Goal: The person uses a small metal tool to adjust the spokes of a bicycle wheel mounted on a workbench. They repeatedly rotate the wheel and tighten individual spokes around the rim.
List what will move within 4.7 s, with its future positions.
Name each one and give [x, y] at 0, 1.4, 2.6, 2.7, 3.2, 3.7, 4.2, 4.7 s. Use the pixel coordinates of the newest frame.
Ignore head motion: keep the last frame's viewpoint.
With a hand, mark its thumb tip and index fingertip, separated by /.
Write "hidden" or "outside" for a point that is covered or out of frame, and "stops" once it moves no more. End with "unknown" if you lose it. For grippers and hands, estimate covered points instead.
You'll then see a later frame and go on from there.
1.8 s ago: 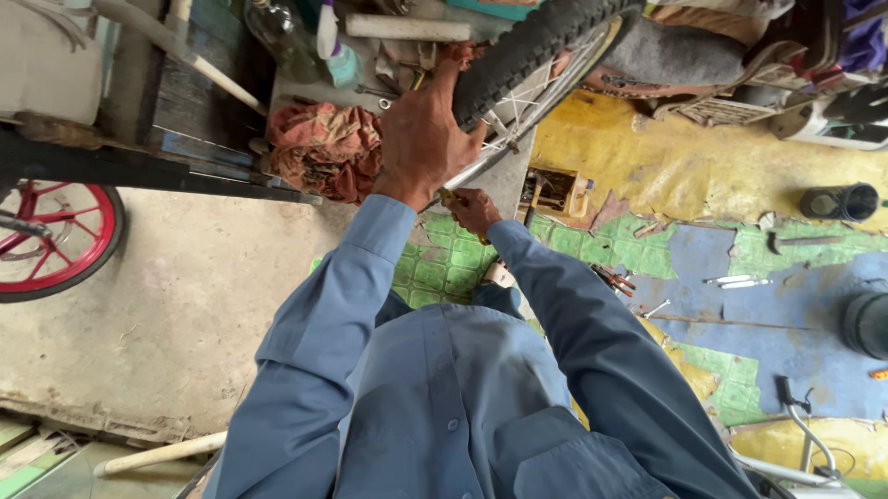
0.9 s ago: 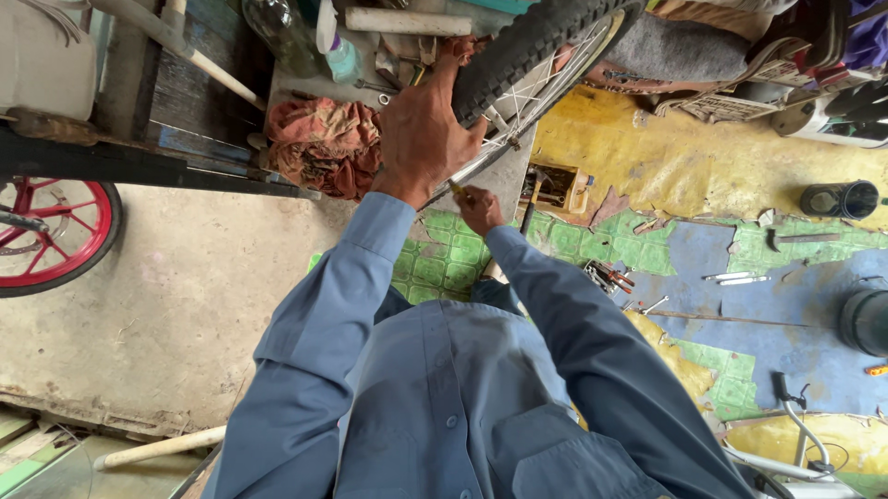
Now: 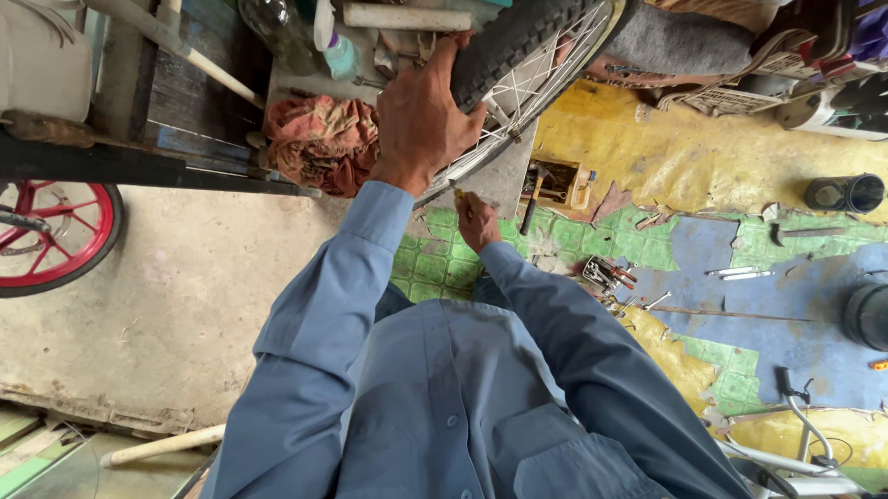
bicycle wheel with black knobby tire: [505, 75] [504, 71] [521, 83] [522, 86] [519, 82] [525, 92] [535, 99] [528, 104]
left hand: [484, 100]/[463, 39] [482, 101]/[460, 45] [502, 134]/[475, 75] [501, 132]/[474, 77] [498, 125]/[470, 79] [501, 135]/[476, 75] [515, 146]/[491, 98] [507, 150]/[485, 84]
right hand: [452, 191]/[457, 193] [445, 185]/[441, 193] [439, 186]/[440, 188] [440, 187]/[440, 188] [446, 201]/[458, 213] [441, 208]/[445, 191] [410, 207]/[410, 189] [415, 209]/[411, 188]

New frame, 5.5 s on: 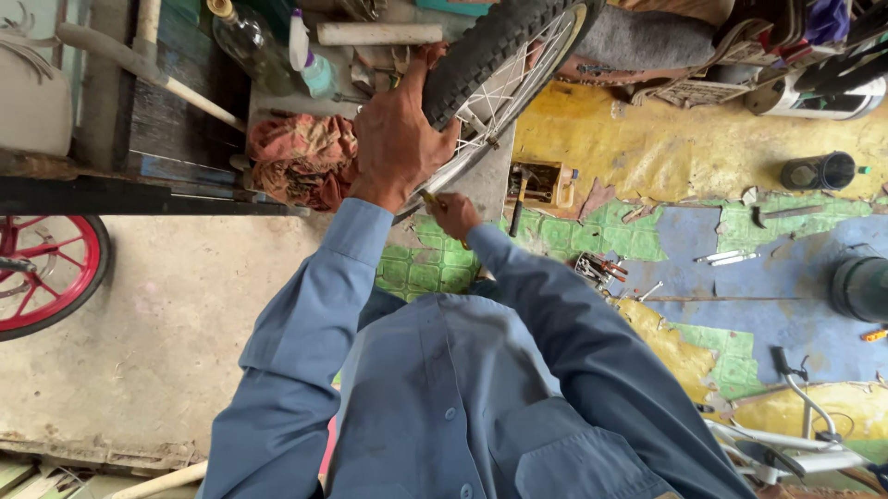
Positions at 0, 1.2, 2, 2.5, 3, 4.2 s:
left hand: [453, 117]/[426, 58] [463, 138]/[448, 76] [456, 117]/[433, 64] [457, 111]/[435, 56] [458, 117]/[430, 61] [460, 139]/[430, 71]
right hand: [420, 199]/[423, 202] [425, 209]/[432, 214] [421, 193]/[412, 188] [419, 188]/[424, 196] [427, 194]/[425, 196] [396, 187]/[389, 161]

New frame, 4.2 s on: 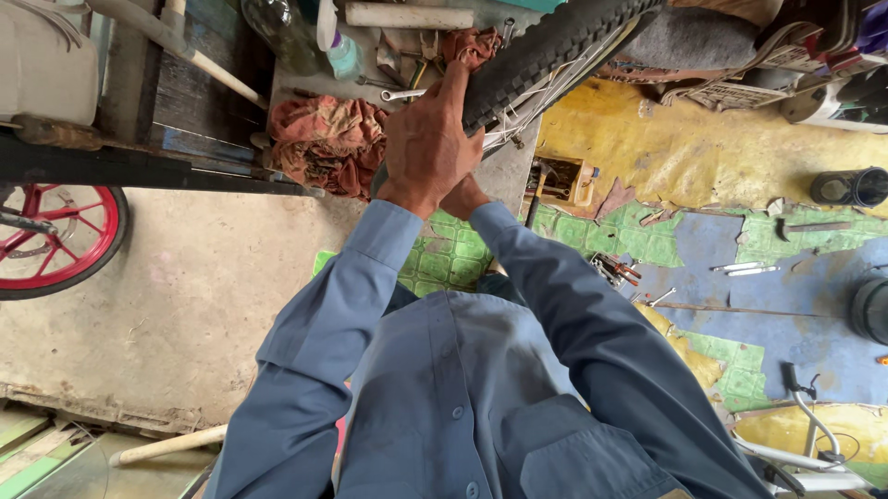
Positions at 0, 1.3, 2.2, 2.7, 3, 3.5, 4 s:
bicycle wheel with black knobby tire: [516, 89] [507, 83] [503, 76] [508, 68] [503, 67] stops
left hand: [483, 131]/[459, 59] [479, 117]/[454, 55] [473, 94]/[446, 38] [481, 82]/[457, 33] [475, 80]/[450, 28] [466, 78]/[440, 35] [470, 86]/[448, 40]
right hand: [414, 175]/[409, 148] [435, 186]/[433, 193] [429, 188]/[434, 199] [434, 188]/[441, 200] [437, 184]/[442, 194] [436, 185]/[440, 191] [437, 177]/[440, 187]

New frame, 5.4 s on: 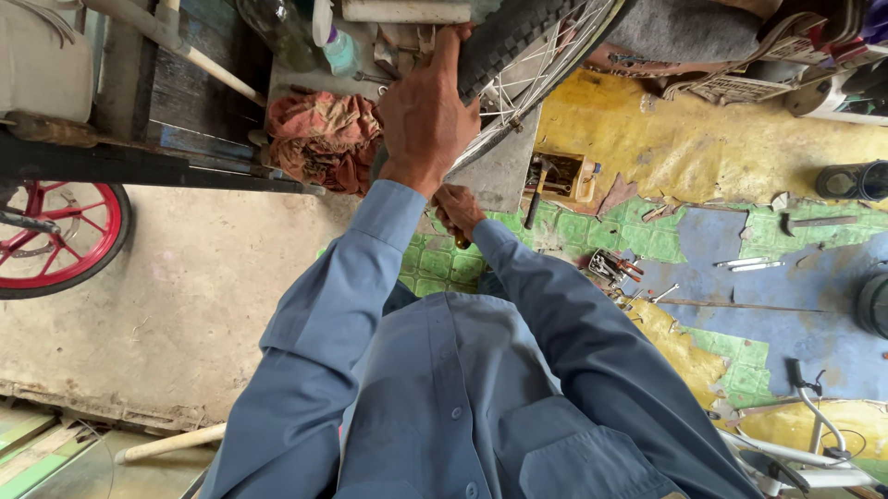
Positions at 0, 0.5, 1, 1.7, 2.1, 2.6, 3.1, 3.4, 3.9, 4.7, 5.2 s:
bicycle wheel with black knobby tire: [504, 69] [512, 86] [505, 86] [499, 74] [496, 71] [489, 64] stops
small yellow-handled metal tool: [450, 219] [451, 241] [450, 242] [446, 206] [441, 210] [433, 208] [439, 206] [441, 205] [448, 206] [452, 202] [459, 198]
left hand: [479, 96]/[457, 37] [482, 140]/[454, 75] [480, 125]/[451, 66] [474, 101]/[447, 45] [472, 93]/[445, 40] [460, 69]/outside [465, 74]/[438, 21] [462, 71]/[432, 4] [466, 77]/[437, 25] [463, 81]/[433, 28] [465, 89]/[431, 23]
right hand: [430, 185]/[431, 204] [434, 188]/[433, 203] [434, 190]/[433, 205] [443, 191]/[444, 181] [434, 194]/[439, 188] [429, 198]/[435, 191] [432, 200]/[438, 194] [434, 201]/[441, 193] stops

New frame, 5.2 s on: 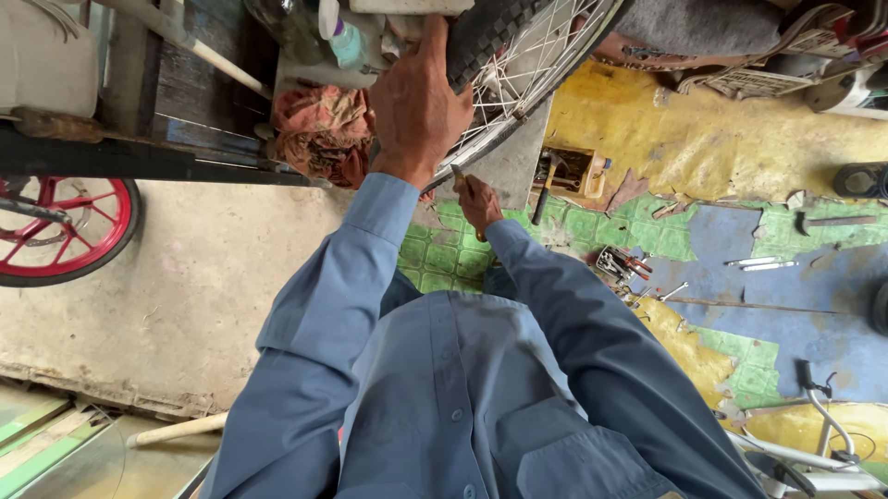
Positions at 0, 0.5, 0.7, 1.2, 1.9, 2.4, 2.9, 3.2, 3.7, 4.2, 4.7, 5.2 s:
small yellow-handled metal tool: [466, 194] [456, 197] [456, 199] [453, 205] [447, 206] [447, 205] [459, 196] [452, 195] stops
left hand: [473, 84]/[439, 16] [469, 83]/[435, 18] [468, 80]/[433, 12] [460, 88]/[425, 22] [465, 94]/[431, 37] [467, 92]/[435, 35] [470, 100]/[435, 33] [466, 97]/[433, 44] stops
right hand: [451, 171]/[452, 183] [449, 170]/[446, 185] [446, 173]/[445, 188] [440, 175]/[435, 191] [433, 182]/[432, 195] [435, 192]/[437, 193] [451, 181]/[456, 197] [444, 177]/[450, 188] [447, 173]/[451, 186] [446, 176]/[449, 189] [440, 183]/[445, 197] [442, 184]/[445, 195]

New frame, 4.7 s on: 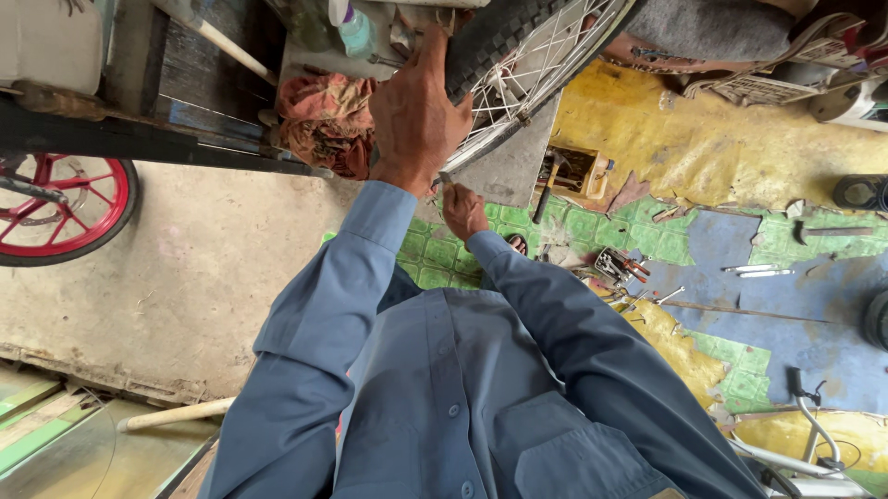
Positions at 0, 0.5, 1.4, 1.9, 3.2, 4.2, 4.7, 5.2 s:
small yellow-handled metal tool: [451, 193] [451, 191] [447, 193] [446, 191] [454, 192] [469, 182] stops
left hand: [472, 92]/[442, 32] [473, 90]/[443, 34] [471, 91]/[437, 29] [472, 96]/[439, 35] [473, 99]/[445, 49] [475, 97]/[448, 53] [466, 97]/[433, 42] [474, 97]/[443, 48]
right hand: [443, 177]/[447, 192] [445, 178]/[447, 189] [441, 180]/[446, 188] [442, 176]/[445, 181] [446, 178]/[450, 184] [460, 166]/[465, 184] [454, 160]/[452, 161] [454, 162]/[454, 163]

